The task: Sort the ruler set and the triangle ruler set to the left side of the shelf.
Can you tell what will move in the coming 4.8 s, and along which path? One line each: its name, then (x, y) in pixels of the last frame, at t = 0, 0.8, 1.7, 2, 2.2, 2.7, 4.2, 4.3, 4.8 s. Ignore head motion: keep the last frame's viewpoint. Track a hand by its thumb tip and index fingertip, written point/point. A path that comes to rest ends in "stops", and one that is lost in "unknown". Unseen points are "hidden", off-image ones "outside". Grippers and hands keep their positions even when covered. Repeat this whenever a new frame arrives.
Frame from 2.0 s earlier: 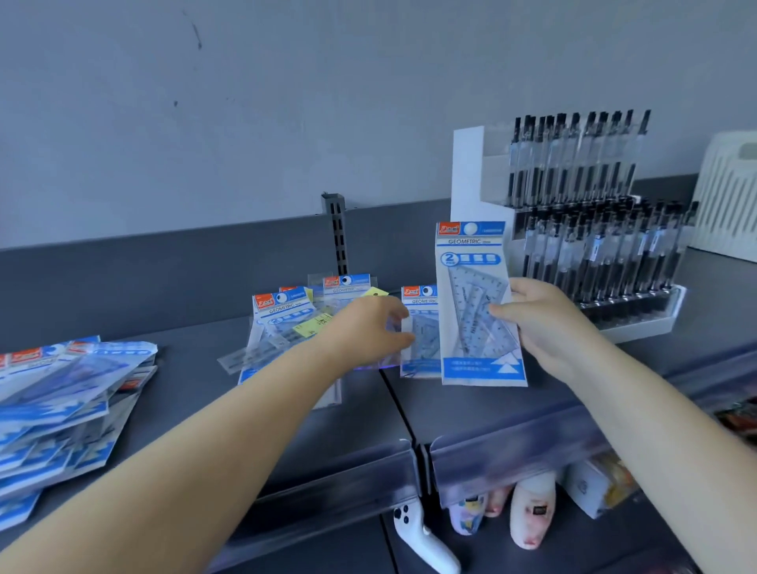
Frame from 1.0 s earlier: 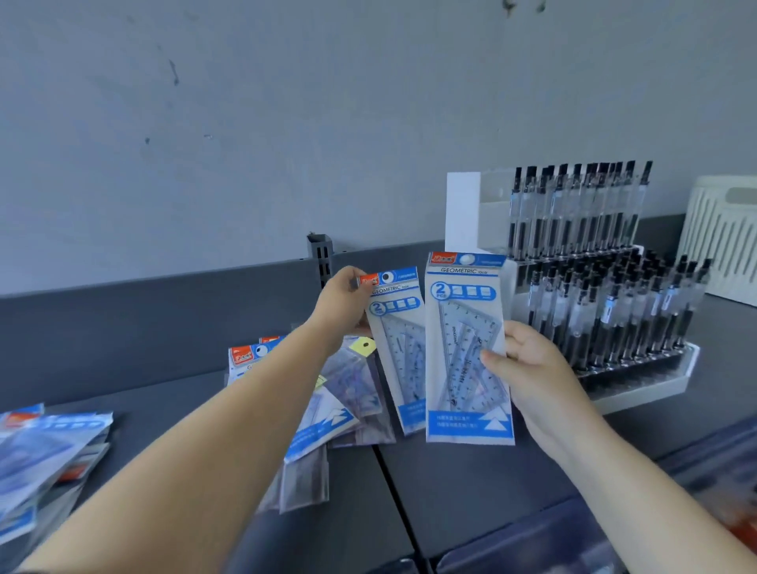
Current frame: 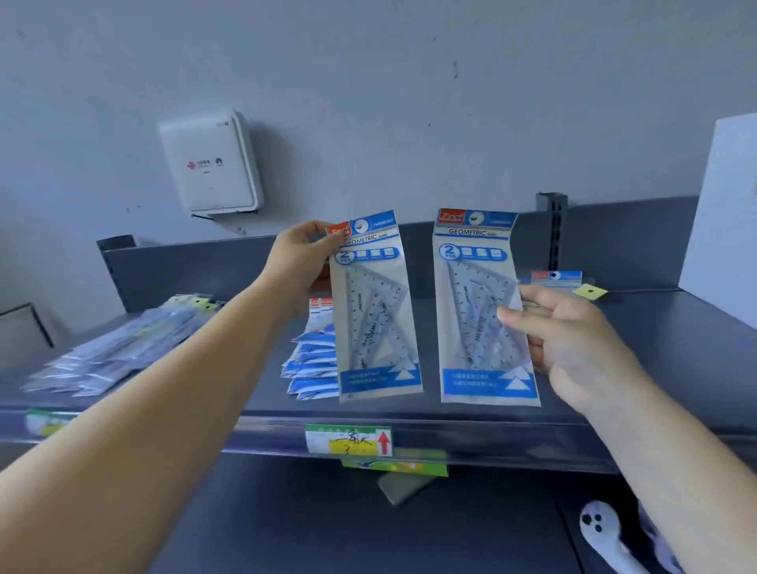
blue triangle ruler set pack: (483, 308) (374, 320) stops
blue triangle ruler set pack: (375, 308) (329, 326) (329, 326) (329, 326) (329, 326) (329, 326) hidden hidden hidden
blue triangle ruler set pack: (534, 308) (534, 308) (534, 308) (523, 318) (522, 318) (537, 320) (394, 261) (382, 263) (352, 316)
straight ruler with yellow label: (523, 311) (523, 311) (523, 311) (513, 307) (502, 272) (497, 263) (254, 278) (228, 287) (154, 283)
left hand: (346, 226)/(344, 237) (291, 248)/(295, 236) (502, 309)/(493, 291) (485, 320)/(485, 313) (468, 300)/(472, 307) (482, 305)/(484, 297) (256, 335)/(252, 323) (228, 340)/(225, 330) (156, 328)/(156, 319)
right hand: (493, 311)/(489, 289) (366, 245)/(399, 231) (563, 299)/(576, 285) (526, 329)/(551, 312) (521, 337)/(552, 302) (589, 328)/(577, 302) (411, 298)/(416, 282) (388, 297)/(392, 284) (235, 302)/(238, 275)

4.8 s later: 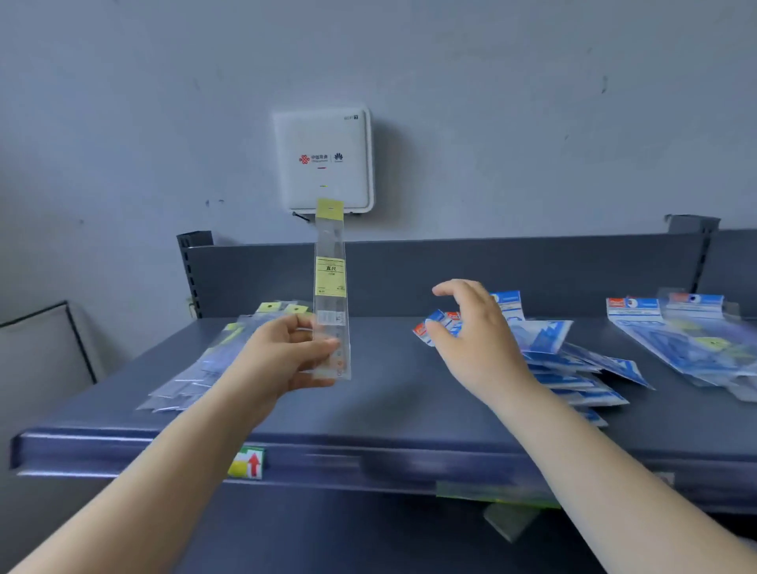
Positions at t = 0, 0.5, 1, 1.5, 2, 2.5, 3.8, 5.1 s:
blue triangle ruler set pack: (689, 343) (689, 343) (689, 343) (689, 343) (689, 343) (689, 343) (689, 343) (686, 260)
straight ruler with yellow label: (331, 289) (208, 287) (219, 367) hidden hidden hidden hidden hidden
left hand: (338, 343)/(334, 331) (207, 333)/(207, 322) (206, 332)/(205, 313) (291, 334)/(296, 308) (547, 359)/(543, 318) (752, 400)/(725, 354) outside/(745, 310) (637, 274)/(634, 276)
right hand: (433, 315)/(431, 284) (295, 335)/(294, 312) (246, 339)/(254, 318) (330, 344)/(340, 323) (588, 380)/(588, 350) outside outside outside

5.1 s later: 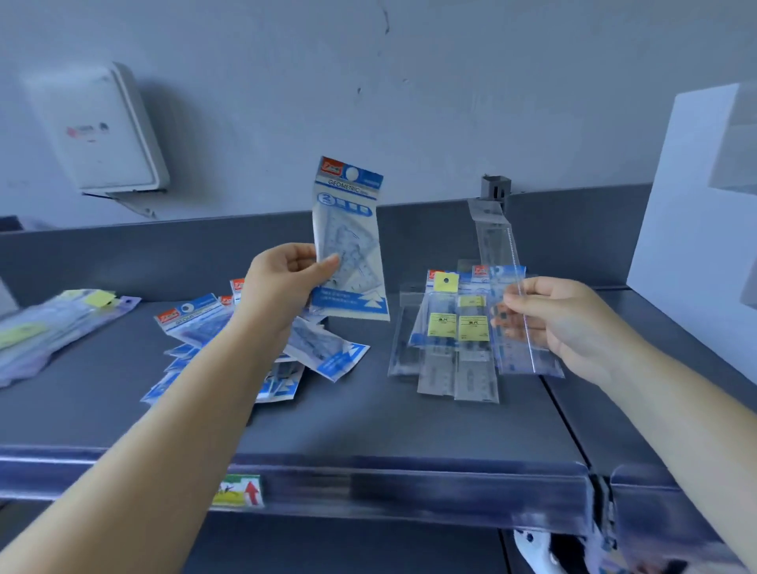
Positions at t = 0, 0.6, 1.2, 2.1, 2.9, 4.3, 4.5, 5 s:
clear straight ruler in sleeve: (506, 288) (253, 303) outside outside hidden hidden hidden hidden
straight ruler with yellow label: (474, 337) (474, 337) (474, 337) (474, 337) (474, 337) (474, 337) (474, 337) (512, 290)
left hand: (337, 254)/(333, 257) (106, 322)/(95, 298) outside outside outside (424, 337)/(425, 305) (441, 359)/(420, 340) (452, 347)/(427, 330)
right hand: (500, 297)/(495, 296) (248, 301)/(243, 299) outside outside outside (443, 356)/(472, 335) (441, 362)/(479, 339) (545, 333)/(533, 330)

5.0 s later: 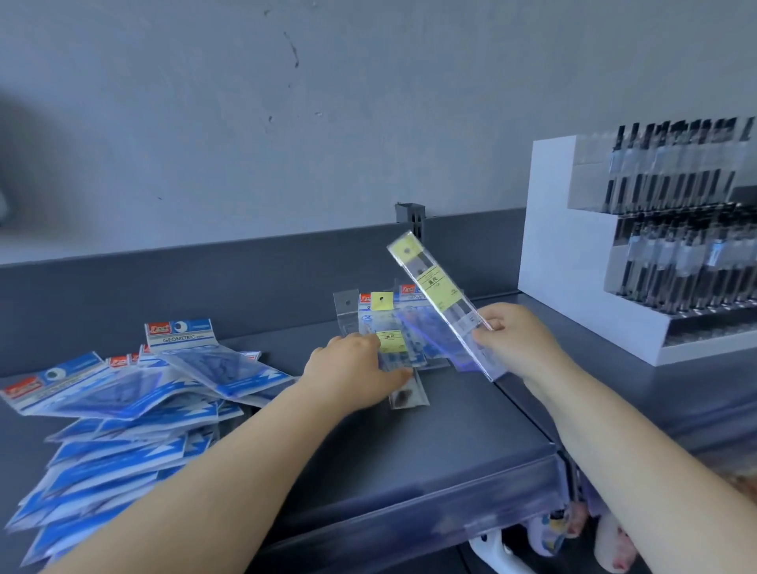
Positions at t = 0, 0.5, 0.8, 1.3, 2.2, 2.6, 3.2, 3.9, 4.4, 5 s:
straight ruler with yellow label: (447, 303) (452, 289) (441, 262) (82, 315) outside outside outside hidden hidden hidden
clear straight ruler in sleeve: (348, 320) (347, 351) (315, 293) outside outside outside hidden hidden hidden hidden
left hand: (409, 364)/(378, 352) (339, 366)/(339, 351) (303, 347)/(303, 329) outside outside outside outside outside (240, 476)/(249, 414) (422, 354)/(414, 329)
right hand: (484, 337)/(472, 336) (475, 331)/(459, 319) (445, 317)/(438, 296) (98, 398)/(69, 370) outside outside outside outside (303, 510)/(336, 426) (478, 368)/(485, 344)

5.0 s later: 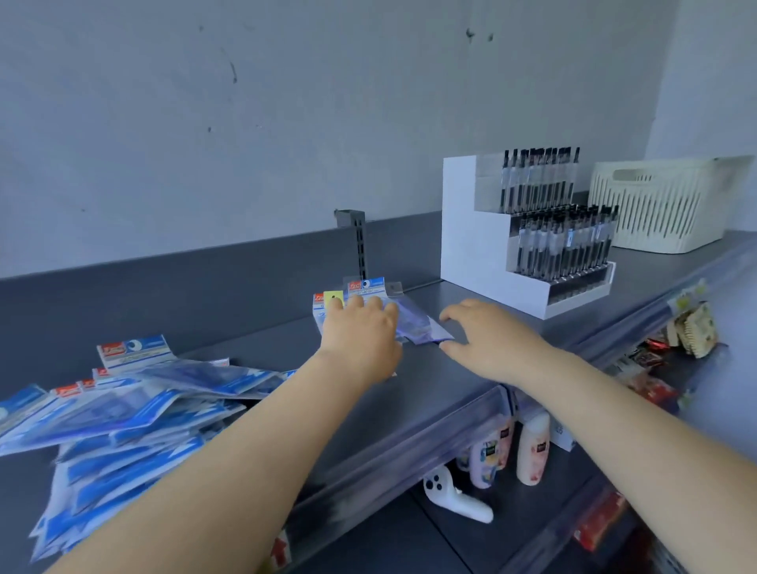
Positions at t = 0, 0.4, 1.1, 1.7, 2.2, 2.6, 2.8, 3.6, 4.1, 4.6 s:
clear straight ruler in sleeve: hidden hidden (381, 320) (379, 303) (393, 287) (404, 273) (398, 269) outside outside outside
purple-tinted straight ruler in sleeve: (423, 320) (423, 320) (436, 316) (449, 318) (453, 316) (472, 313) (474, 273) (146, 364) outside outside
left hand: (394, 332)/(381, 314) (412, 329)/(408, 316) (404, 341)/(381, 320) (365, 334)/(368, 323) (371, 326)/(379, 313) (383, 320)/(393, 305) (389, 303)/(396, 285) outside unknown
right hand: (438, 335)/(438, 318) (424, 320)/(419, 305) (442, 329)/(430, 303) (460, 332)/(459, 311) (484, 332)/(480, 323) (494, 320)/(491, 310) (491, 287)/(480, 273) (149, 378)/(153, 369) outside outside

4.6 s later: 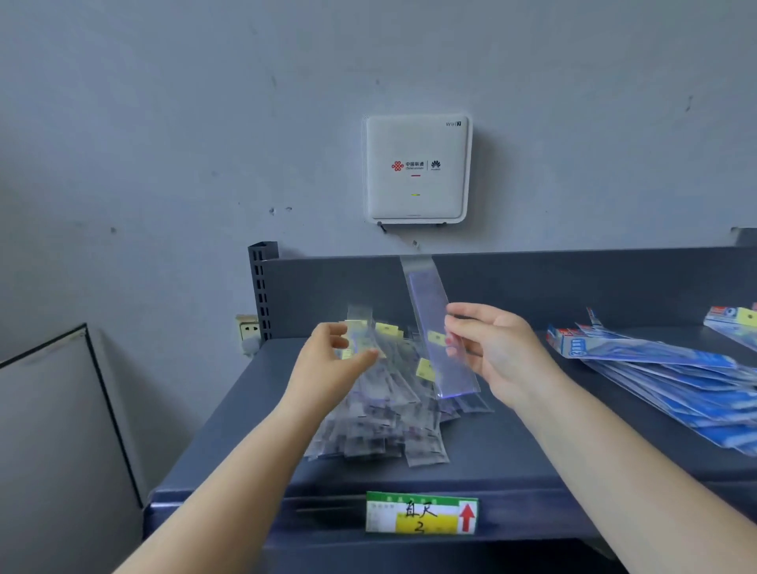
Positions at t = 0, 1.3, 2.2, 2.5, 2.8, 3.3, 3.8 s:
left hand: (375, 344)/(353, 324) outside outside outside/(750, 332) outside outside outside
right hand: (443, 322)/(443, 308) outside outside outside outside outside outside

